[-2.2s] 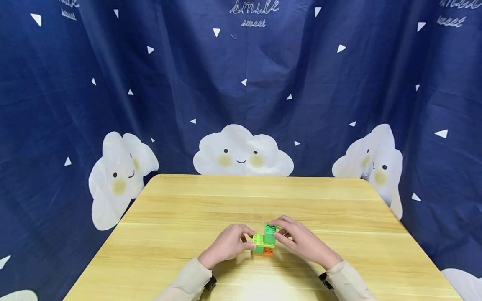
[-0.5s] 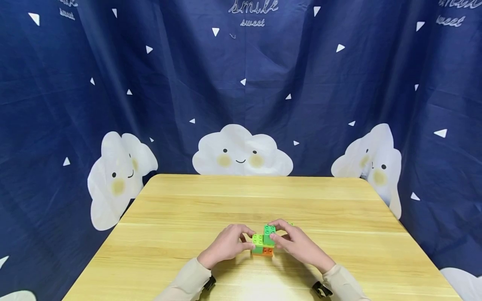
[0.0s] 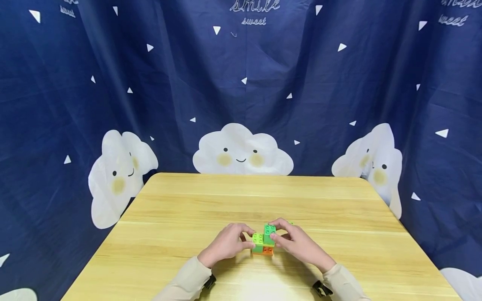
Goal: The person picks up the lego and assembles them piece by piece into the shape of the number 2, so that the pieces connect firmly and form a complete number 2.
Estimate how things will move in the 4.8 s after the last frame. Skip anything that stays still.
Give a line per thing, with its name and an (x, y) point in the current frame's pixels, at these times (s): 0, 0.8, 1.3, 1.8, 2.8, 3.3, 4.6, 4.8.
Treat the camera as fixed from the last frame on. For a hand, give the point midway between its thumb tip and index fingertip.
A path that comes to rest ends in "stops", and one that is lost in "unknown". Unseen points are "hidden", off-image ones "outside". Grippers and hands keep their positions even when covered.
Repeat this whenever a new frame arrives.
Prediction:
right hand: (267, 232) (267, 233) (267, 233) (267, 233) (268, 233) (267, 233) (281, 214) (281, 215)

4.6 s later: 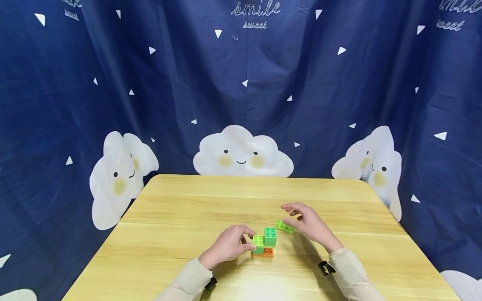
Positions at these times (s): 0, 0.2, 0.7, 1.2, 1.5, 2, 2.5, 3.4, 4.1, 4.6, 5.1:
lime flat lego plate: (285, 227) (285, 227) (285, 227) (284, 226) (285, 226) (285, 224) (284, 218) (275, 220) (270, 225) (267, 228) (266, 229)
left hand: (256, 245) (256, 244) (256, 244) (256, 244) (256, 244) (256, 245) (255, 225) (258, 220) (261, 225) (258, 229) (258, 230)
right hand: (282, 215) (282, 216) (284, 223) (286, 228) (286, 230) (287, 227) (286, 220) (277, 223) (272, 228) (270, 232) (268, 233)

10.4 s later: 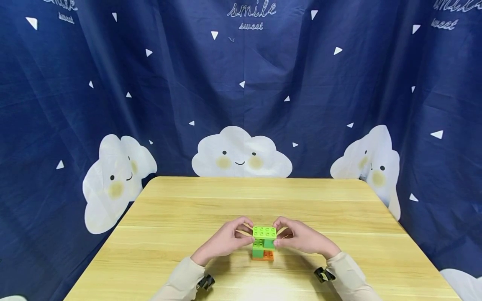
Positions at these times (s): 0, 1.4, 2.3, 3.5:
green square lego brick: (269, 243) (269, 234) (269, 230) (268, 235)
lime flat lego plate: (264, 232) (265, 223) (264, 221) (263, 227)
right hand: (272, 241) (272, 229) (271, 231) (270, 238)

